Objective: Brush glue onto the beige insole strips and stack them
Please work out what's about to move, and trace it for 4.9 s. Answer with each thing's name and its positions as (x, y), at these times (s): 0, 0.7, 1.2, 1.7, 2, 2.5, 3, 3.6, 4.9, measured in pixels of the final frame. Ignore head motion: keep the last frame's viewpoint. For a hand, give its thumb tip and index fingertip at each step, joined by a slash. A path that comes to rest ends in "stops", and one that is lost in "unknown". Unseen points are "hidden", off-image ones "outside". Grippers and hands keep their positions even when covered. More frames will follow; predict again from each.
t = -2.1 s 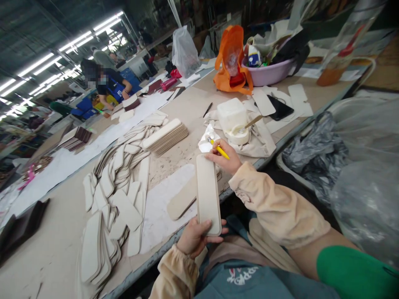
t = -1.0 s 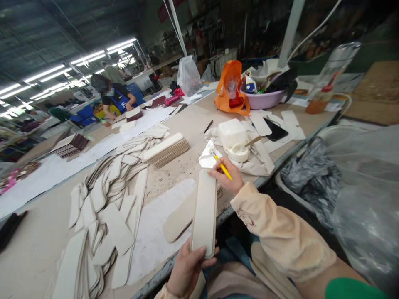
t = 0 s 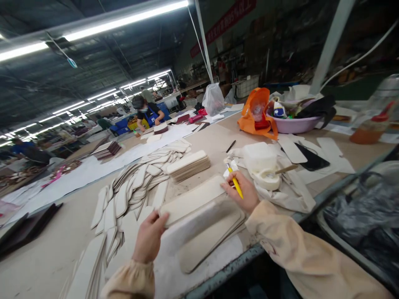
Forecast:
yellow glue brush: (235, 182) (207, 148) (213, 153) (223, 232) (198, 241) (208, 230) (246, 206) (204, 246) (211, 249)
cream two-layer insole strip: (194, 200) (186, 160) stops
left hand: (171, 213)/(170, 209) (169, 164)/(165, 164) (168, 181)/(165, 179) (183, 273)/(187, 265) stops
right hand: (223, 184)/(230, 183) (202, 152)/(204, 148) (207, 160)/(210, 157) (218, 225)/(217, 231) (192, 234)/(195, 243) (202, 226)/(204, 234) (236, 202)/(240, 209) (199, 251)/(198, 254) (207, 250)/(206, 254)

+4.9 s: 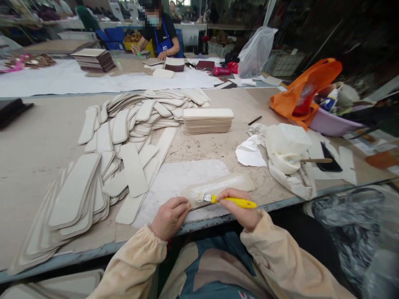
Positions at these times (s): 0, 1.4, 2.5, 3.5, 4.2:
yellow glue brush: (226, 200) (246, 199) (255, 201) (219, 207) (275, 192)
right hand: (222, 200)/(219, 202) (243, 197)/(239, 195) (248, 200)/(241, 196) (215, 205)/(211, 206) (268, 188)/(263, 187)

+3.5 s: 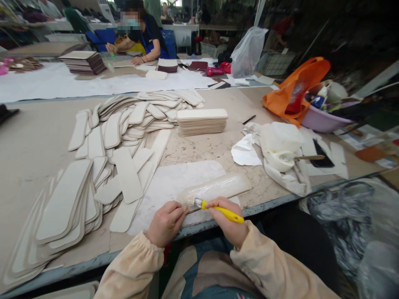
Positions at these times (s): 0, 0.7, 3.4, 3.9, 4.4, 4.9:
yellow glue brush: (216, 209) (271, 191) (269, 184) (265, 183) (251, 169) (244, 170)
cream insole strip: (128, 174) (128, 174) (230, 218) (231, 207) (218, 190) (214, 190)
left hand: (185, 213)/(188, 212) (185, 213)/(189, 211) (196, 231)/(200, 226) (203, 227)/(197, 218) (190, 197)/(184, 195) (188, 199)/(181, 194)
right hand: (212, 207)/(207, 209) (264, 187)/(259, 187) (259, 189)/(258, 182) (252, 188)/(259, 184) (240, 174)/(244, 170) (235, 174)/(237, 170)

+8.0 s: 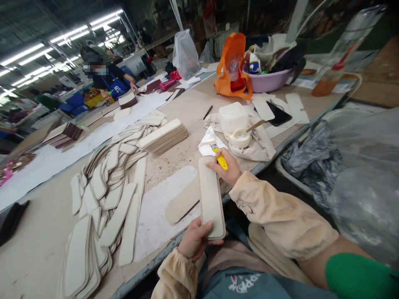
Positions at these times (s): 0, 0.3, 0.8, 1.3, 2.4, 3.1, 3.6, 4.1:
yellow glue brush: (219, 157) (220, 157) (223, 156) (218, 153) (180, 115) (282, 132) (253, 128) (258, 127)
cream insole strip: (211, 198) (213, 199) (210, 201) (188, 195) (159, 133) stops
beige insole base strip: (211, 198) (213, 199) (211, 201) (191, 195) (160, 134) hidden hidden hidden
left hand: (213, 219)/(220, 216) (217, 226)/(221, 222) (213, 230)/(214, 224) (170, 216)/(169, 208) (140, 140)/(138, 140) (164, 208)/(162, 197) (176, 222)/(170, 205) (178, 221)/(176, 206)
right hand: (208, 163)/(217, 158) (209, 163)/(217, 158) (211, 162)/(219, 158) (207, 160)/(215, 156) (177, 120)/(177, 116) (274, 127)/(266, 133) (242, 127)/(246, 136) (249, 125)/(249, 132)

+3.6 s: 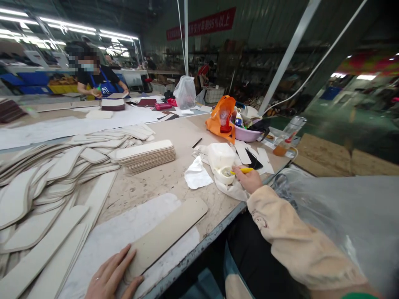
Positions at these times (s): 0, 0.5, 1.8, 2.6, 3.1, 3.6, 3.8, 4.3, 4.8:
yellow glue brush: (242, 170) (246, 171) (240, 190) (162, 234) (201, 203) (194, 212) (166, 236) (182, 225) (211, 200)
left hand: (136, 278)/(135, 249) (139, 277)/(144, 251) (137, 278)/(141, 270) stops
right hand: (234, 167)/(235, 176) (239, 167)/(237, 173) (241, 185)/(239, 188) (157, 230)/(159, 236) (196, 199)/(197, 207) (188, 209)/(188, 212) (164, 230)/(164, 235) (177, 220)/(180, 230) (207, 197)/(208, 205)

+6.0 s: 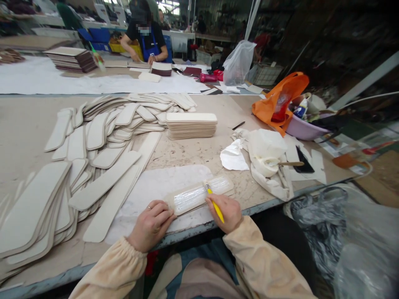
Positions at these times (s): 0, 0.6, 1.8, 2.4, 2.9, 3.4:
yellow glue brush: (214, 202) (208, 202) (239, 199) (249, 198) (245, 193) (252, 184)
cream insole strip: (106, 179) (106, 179) (106, 179) (106, 183) (185, 227) (215, 209)
left hand: (173, 216)/(175, 215) (174, 217)/(176, 216) (115, 209)/(107, 205) (108, 213)/(102, 210) (168, 231)/(163, 225) (186, 233)/(182, 230)
right hand: (210, 202)/(207, 198) (202, 202)/(199, 200) (233, 197)/(230, 192) (241, 196)/(237, 190) (242, 198)/(237, 188) (238, 185)/(244, 181)

